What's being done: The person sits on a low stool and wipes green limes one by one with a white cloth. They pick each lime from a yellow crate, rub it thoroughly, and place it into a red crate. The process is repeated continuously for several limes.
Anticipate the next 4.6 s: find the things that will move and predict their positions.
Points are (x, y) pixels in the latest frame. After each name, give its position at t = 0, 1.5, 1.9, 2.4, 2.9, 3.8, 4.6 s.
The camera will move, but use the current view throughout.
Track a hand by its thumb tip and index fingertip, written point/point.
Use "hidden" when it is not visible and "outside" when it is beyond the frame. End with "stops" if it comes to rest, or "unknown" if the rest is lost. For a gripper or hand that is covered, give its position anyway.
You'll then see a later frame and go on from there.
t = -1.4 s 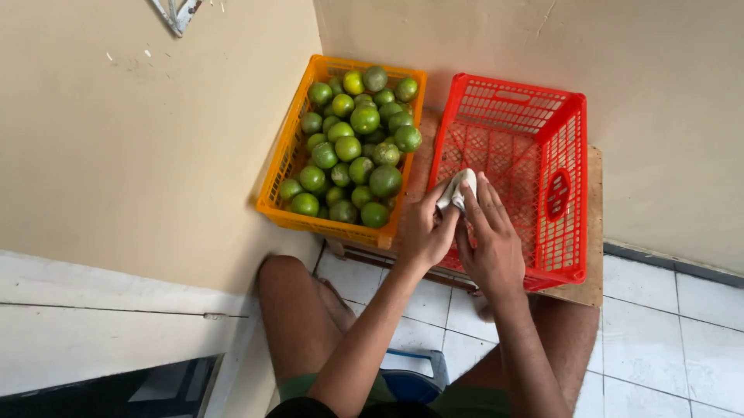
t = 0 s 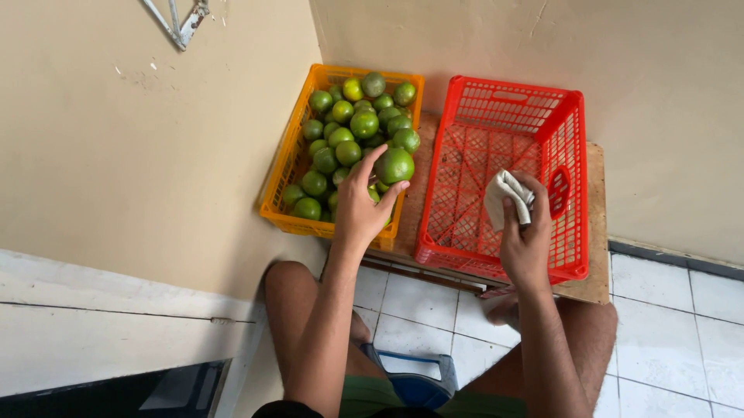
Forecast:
green lime: (394, 166) (477, 182) (481, 185) (491, 190) (486, 197) (490, 196) (466, 216)
white cloth: (508, 197) (503, 188) (499, 193) (521, 186) (502, 197) (520, 198) (497, 231)
left hand: (409, 181)/(386, 142) (482, 189)/(480, 158) (483, 196)/(485, 163) (490, 206)/(490, 165) (485, 215)/(494, 176) (490, 218)/(485, 173) (464, 241)/(454, 193)
right hand: (508, 197)/(517, 175) (499, 201)/(488, 170) (479, 215)/(481, 177) (515, 197)/(512, 162) (505, 219)/(482, 193) (516, 216)/(502, 189) (485, 246)/(473, 225)

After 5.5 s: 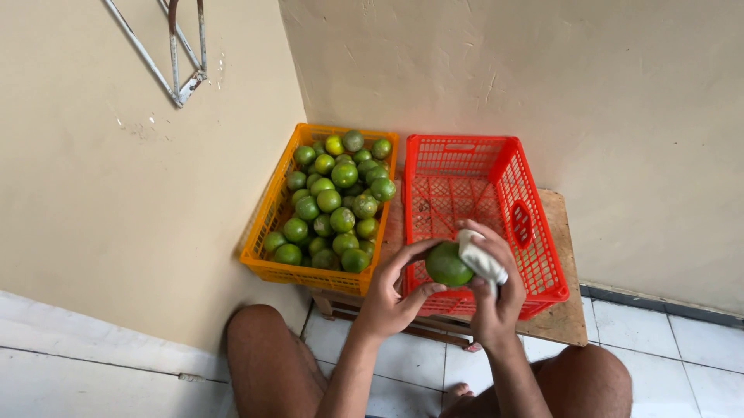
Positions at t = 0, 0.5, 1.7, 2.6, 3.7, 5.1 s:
green lime: (449, 265) (447, 260) (459, 278) (457, 266) (459, 268) (459, 273)
left hand: (448, 284)/(442, 240) (445, 282)/(441, 238) (456, 303)/(454, 257) (460, 289)/(443, 243) (459, 291)/(446, 250) (465, 298)/(454, 251)
right hand: (479, 274)/(471, 240) (473, 277)/(477, 250) (506, 293)/(478, 258) (492, 273)/(486, 235) (491, 278)/(484, 246) (489, 273)/(477, 242)

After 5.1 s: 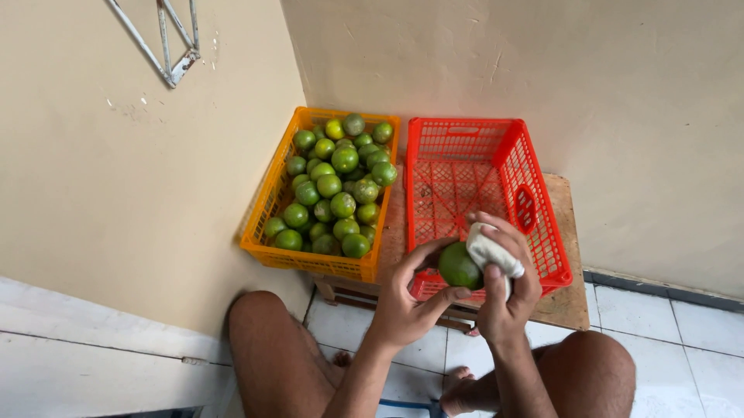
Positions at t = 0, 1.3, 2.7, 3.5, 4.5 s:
white cloth: (494, 252) (488, 262) (485, 263) (486, 276) (475, 275)
left hand: (468, 290)/(457, 242) (455, 286)/(439, 228) (461, 285)/(453, 237) stops
right hand: (493, 264)/(481, 233) (480, 282)/(486, 249) (481, 280)/(473, 247) (483, 300)/(475, 270) (459, 295)/(457, 266)

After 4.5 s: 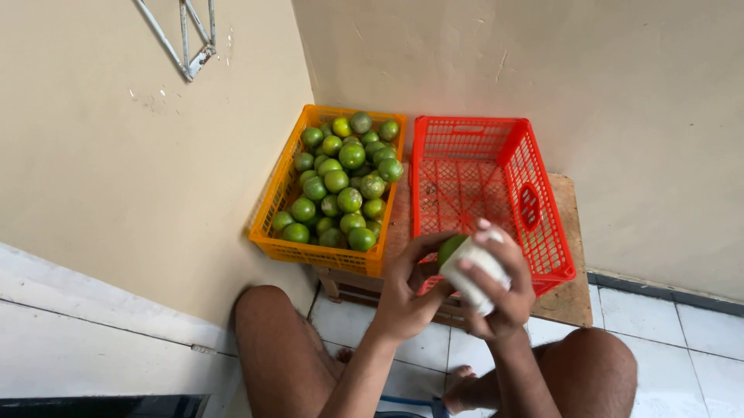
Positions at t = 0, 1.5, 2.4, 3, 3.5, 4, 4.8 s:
green lime: (458, 257) (456, 257) (466, 263) (452, 248) (452, 259) stops
white cloth: (478, 272) (481, 256) (494, 255) (460, 267) (483, 245) (471, 249) (475, 259)
left hand: (461, 278)/(452, 232) (461, 275)/(452, 235) (469, 282)/(464, 237) (447, 273)/(442, 233) (466, 280)/(443, 240) (468, 286)/(430, 251) (459, 285)/(437, 245)
right hand: (462, 292)/(460, 263) (481, 271)/(472, 243) (490, 276)/(485, 237) (440, 286)/(438, 259) (480, 256)/(471, 226) (469, 261)/(458, 231) (470, 276)/(463, 245)

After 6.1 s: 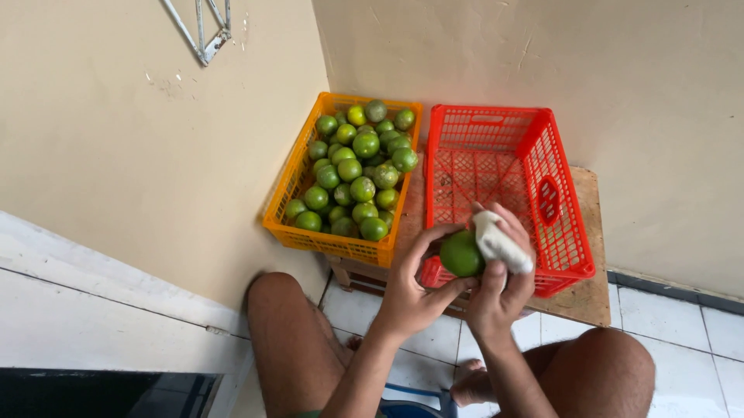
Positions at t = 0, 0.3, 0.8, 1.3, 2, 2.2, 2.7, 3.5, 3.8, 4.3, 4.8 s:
green lime: (463, 253) (461, 251) (453, 251) (478, 261) (444, 235) (447, 234) (446, 235) (461, 248) (462, 247) (492, 260) (467, 236)
white cloth: (501, 243) (493, 230) (489, 250) (511, 252) (472, 231) (474, 233) (477, 234) (489, 242) (481, 239) (513, 227) (482, 214)
left hand: (476, 280)/(459, 228) (466, 272)/(457, 228) (468, 281)/(455, 236) (488, 287)/(470, 236) (455, 259)/(435, 212) (456, 256)/(440, 209) (454, 257)/(436, 209) (468, 269)/(458, 221) (464, 266)/(459, 221) (498, 285)/(483, 235) (477, 257)/(462, 214)
right hand: (499, 262)/(495, 226) (499, 239)/(492, 219) (487, 285)/(484, 244) (515, 282)/(505, 246) (467, 243)/(471, 207) (465, 248)/(467, 213) (469, 247)/(469, 215) (480, 258)/(472, 228) (467, 249)/(470, 215) (526, 235)/(502, 217) (496, 224)/(486, 204)

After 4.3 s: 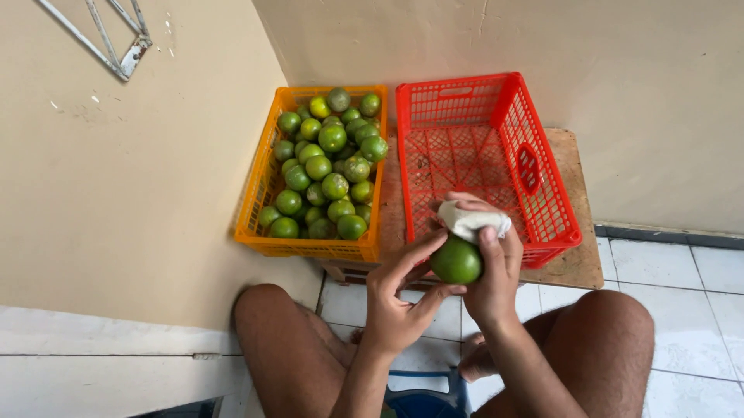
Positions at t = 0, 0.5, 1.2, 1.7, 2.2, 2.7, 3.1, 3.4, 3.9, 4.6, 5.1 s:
green lime: (456, 259) (429, 236) (419, 237) (423, 246) (421, 260) (418, 266) (414, 273) (411, 275) (418, 249) (429, 249) (423, 246)
white cloth: (472, 222) (447, 205) (445, 216) (444, 233) (432, 254) (430, 253) (427, 258) (425, 260) (443, 254) (451, 221) (451, 231)
left hand: (465, 285)/(443, 235) (443, 255)/(420, 214) (436, 255)/(398, 209) (438, 264)/(414, 225) (433, 268)/(410, 233) (441, 274)/(405, 245) (438, 280)/(400, 255) (438, 278)/(398, 256) (433, 266)/(407, 231) (446, 272)/(418, 223) (437, 262)/(415, 215)
right hand: (485, 230)/(461, 212) (461, 215)/(450, 193) (442, 222)/(431, 196) (440, 246)/(430, 212) (410, 279)/(411, 236) (414, 275)/(412, 239) (413, 280)/(407, 246) (410, 284)/(404, 249) (434, 271)/(425, 237) (457, 232)/(440, 208) (453, 240)/(440, 213)

